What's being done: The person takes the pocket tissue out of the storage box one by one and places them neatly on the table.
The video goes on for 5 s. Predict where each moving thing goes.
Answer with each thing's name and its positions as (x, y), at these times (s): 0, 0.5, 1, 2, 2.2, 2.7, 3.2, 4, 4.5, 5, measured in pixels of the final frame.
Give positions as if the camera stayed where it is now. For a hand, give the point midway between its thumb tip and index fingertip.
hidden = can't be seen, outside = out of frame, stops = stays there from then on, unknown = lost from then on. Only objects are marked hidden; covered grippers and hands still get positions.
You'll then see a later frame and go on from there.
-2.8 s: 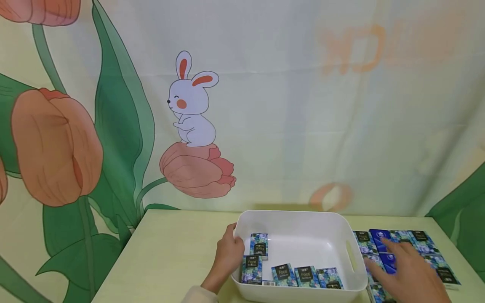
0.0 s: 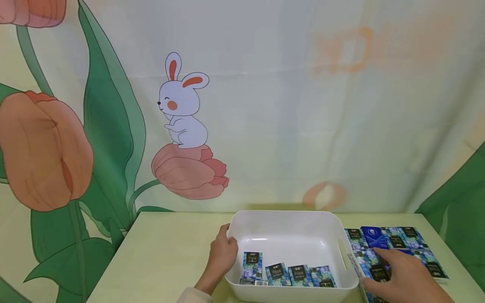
blue-green floral tissue pack: (372, 268) (386, 281) (400, 295) stops
blue-green floral tissue pack: (252, 265) (252, 265) (252, 265) (252, 265) (252, 265) (245, 263) (247, 249) (394, 265) (409, 279) (424, 295)

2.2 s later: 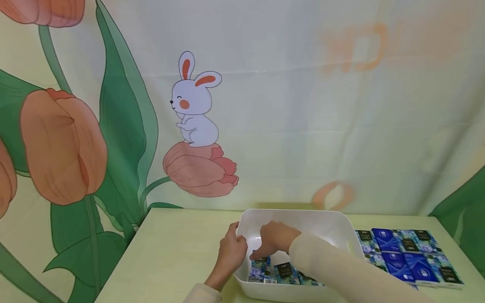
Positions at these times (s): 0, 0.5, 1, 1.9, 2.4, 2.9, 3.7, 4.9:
blue-green floral tissue pack: (261, 268) (256, 262) (257, 248) (407, 269) (421, 282) (438, 299) stops
right hand: (253, 242) (249, 254) (256, 241) (378, 256) unknown

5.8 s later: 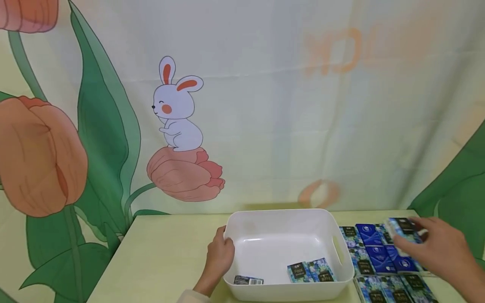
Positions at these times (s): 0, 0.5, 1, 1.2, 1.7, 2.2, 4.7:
blue-green floral tissue pack: (404, 232) (420, 258) (438, 287) stops
floral tissue pack with barcode: (249, 280) (249, 280) (249, 280) (249, 280) (249, 280) (247, 283) outside

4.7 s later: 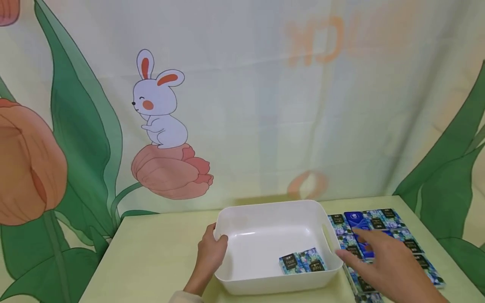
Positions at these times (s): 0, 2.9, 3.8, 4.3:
right hand: (327, 234) (358, 256) (288, 246) unknown

